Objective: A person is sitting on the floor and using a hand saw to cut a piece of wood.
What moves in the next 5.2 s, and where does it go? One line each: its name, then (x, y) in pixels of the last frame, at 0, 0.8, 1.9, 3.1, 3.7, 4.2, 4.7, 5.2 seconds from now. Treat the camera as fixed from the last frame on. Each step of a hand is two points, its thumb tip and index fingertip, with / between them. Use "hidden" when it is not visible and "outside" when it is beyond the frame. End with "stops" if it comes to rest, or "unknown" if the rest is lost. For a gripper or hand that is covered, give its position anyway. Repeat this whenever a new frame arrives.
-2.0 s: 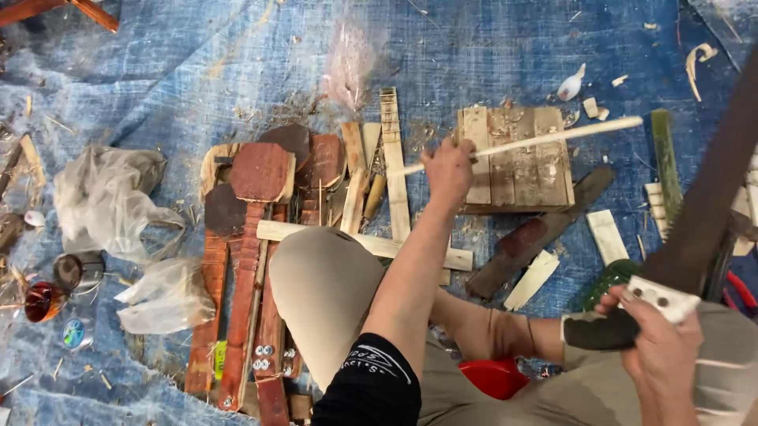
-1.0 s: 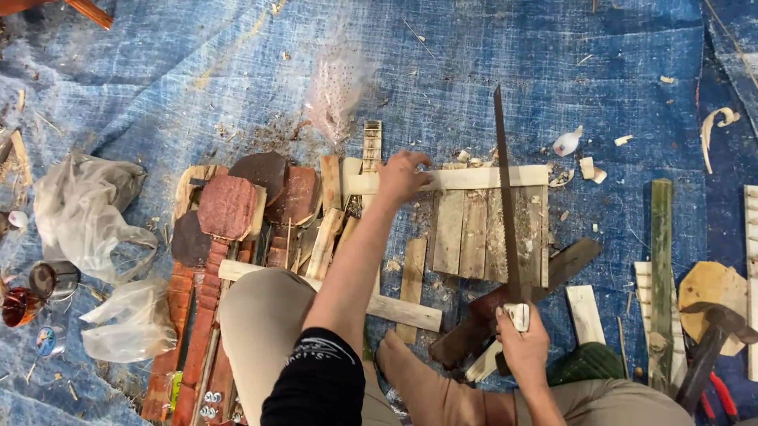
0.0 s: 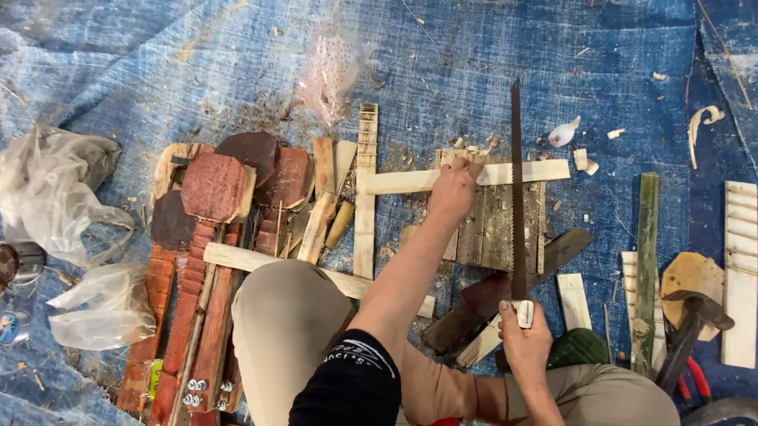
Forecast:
hand saw: (519, 221) (530, 225) (508, 225) (505, 224) (504, 204) (503, 204) (504, 205) (545, 205)
left hand: (471, 178)/(481, 167) (474, 155)/(465, 165) (470, 179)/(482, 162) (478, 171)/(485, 162) (481, 172)/(482, 165) (482, 172)/(479, 164) (477, 178)/(482, 163) (480, 173)/(483, 163)
right hand: (505, 309)/(513, 303) (518, 330)/(527, 319) (505, 326)/(518, 308) (502, 324)/(520, 307) (499, 298)/(516, 283) (498, 297)/(517, 283) (501, 298)/(516, 283) (518, 336)/(545, 316)

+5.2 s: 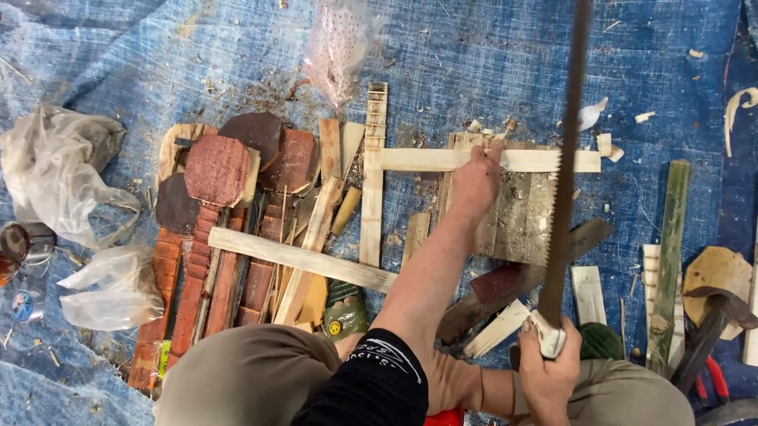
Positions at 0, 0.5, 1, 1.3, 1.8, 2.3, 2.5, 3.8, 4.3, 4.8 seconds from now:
hand saw: (565, 195) (522, 222) (522, 222) (522, 219) (521, 202) (518, 196) (520, 197) (519, 198) (519, 207) (518, 215)
left hand: (494, 157)/(498, 146) (490, 162)/(492, 148) (488, 163)/(498, 144) (491, 161)/(502, 141) (496, 162)/(499, 145) (492, 163)/(498, 148) (493, 163)/(496, 150) (488, 172)/(494, 152) stops
right hand: (528, 335)/(558, 316) (512, 326)/(531, 308) (514, 322)/(536, 305) (512, 318)/(530, 306) (512, 302)/(531, 291) (510, 294)/(528, 282) (511, 295)/(531, 282) (507, 298)/(524, 285) (505, 304)/(527, 294) (505, 312)/(529, 300)

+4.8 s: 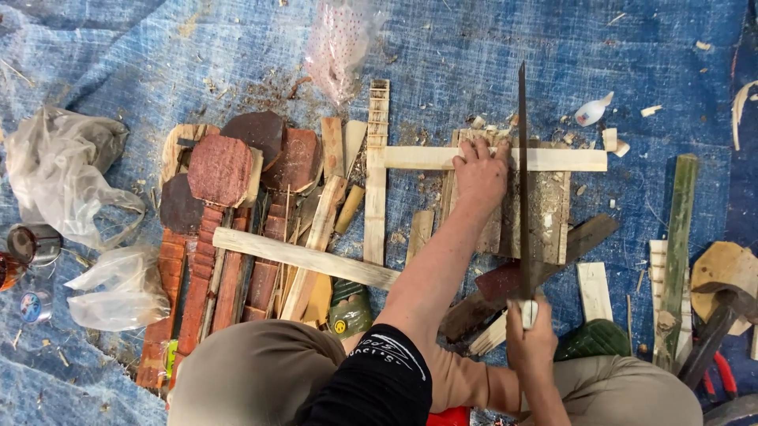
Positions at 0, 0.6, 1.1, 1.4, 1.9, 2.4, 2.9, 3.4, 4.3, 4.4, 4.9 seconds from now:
hand saw: (523, 209) (526, 211) (526, 201) (527, 220) (527, 222) (526, 207) (526, 192) (531, 191) (528, 209) (527, 208) (534, 212)
right hand: (511, 307)/(535, 295) (515, 311)/(538, 295) (516, 300)/(536, 289) (516, 322)/(535, 307) (519, 323)/(538, 311) (518, 306)/(534, 294) (516, 288)/(536, 278) (521, 289)/(543, 276) (520, 308)/(538, 296) (520, 309)/(538, 296) (527, 316)/(542, 303)

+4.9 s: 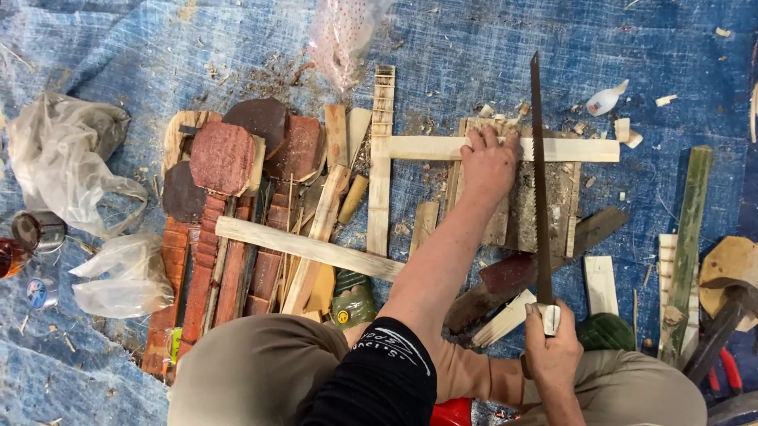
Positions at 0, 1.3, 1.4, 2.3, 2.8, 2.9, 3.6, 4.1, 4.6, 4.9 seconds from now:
hand saw: (541, 208) (534, 202) (534, 207) (535, 207) (532, 197) (533, 205) (549, 192) (540, 217) stops
right hand: (532, 314)/(547, 300) (526, 304)/(543, 290) (524, 308)/(546, 295) (524, 311)/(544, 297) (521, 299)/(539, 288) (523, 306)/(542, 293) (534, 299)/(556, 286) (530, 321)/(551, 308) (524, 318)/(545, 307) (524, 317)/(544, 303)

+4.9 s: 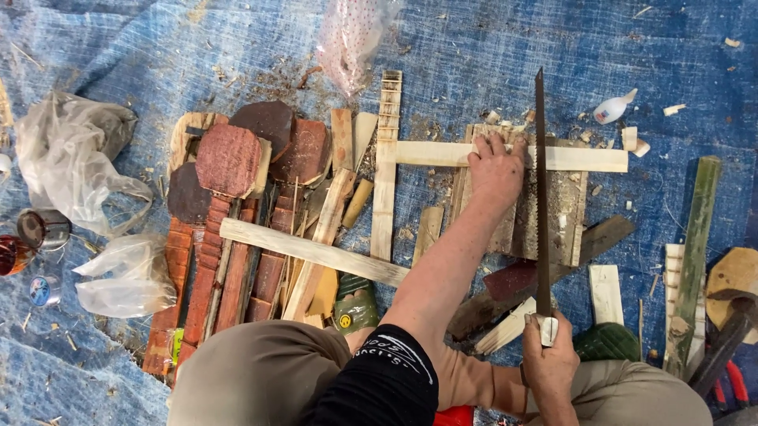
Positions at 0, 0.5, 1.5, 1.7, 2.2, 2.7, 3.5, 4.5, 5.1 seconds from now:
hand saw: (542, 221) (540, 212) (539, 216) (541, 207) (541, 202) (540, 208) (539, 206) (537, 224) (538, 207)
right hand: (530, 325)/(550, 311) (528, 317)/(547, 304) (526, 318)/(541, 310) (528, 312)/(548, 298) (526, 304)/(546, 293) (525, 309)/(548, 298) (525, 308)/(539, 300) (522, 326)/(540, 315) (523, 307)/(544, 297)

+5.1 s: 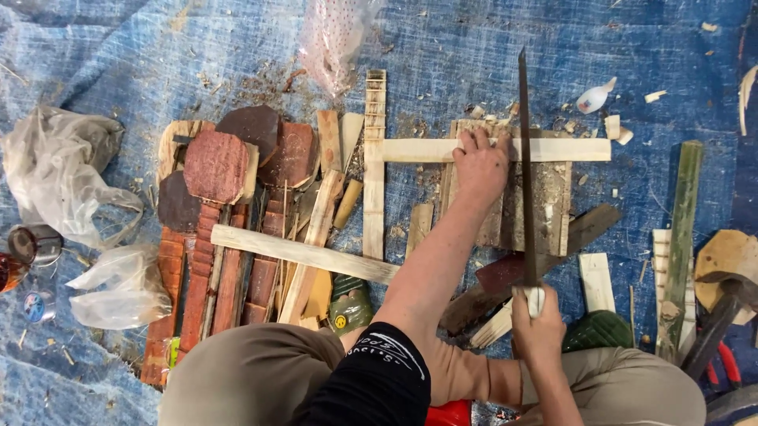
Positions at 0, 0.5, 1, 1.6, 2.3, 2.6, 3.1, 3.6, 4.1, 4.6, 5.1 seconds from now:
hand saw: (527, 196) (526, 179) (526, 172) (528, 207) (528, 197) (529, 209) (531, 216) (529, 219) (530, 218) (534, 214) (530, 179)
right hand: (518, 297)/(538, 285) (515, 279)/(526, 277) (515, 272)/(534, 263) (516, 305)/(532, 296) (520, 297)/(534, 287) (518, 312)/(535, 300) (518, 317)/(536, 306) (517, 322)/(532, 312) (518, 321)/(536, 309) (519, 318)/(534, 308) (520, 274)/(533, 267)

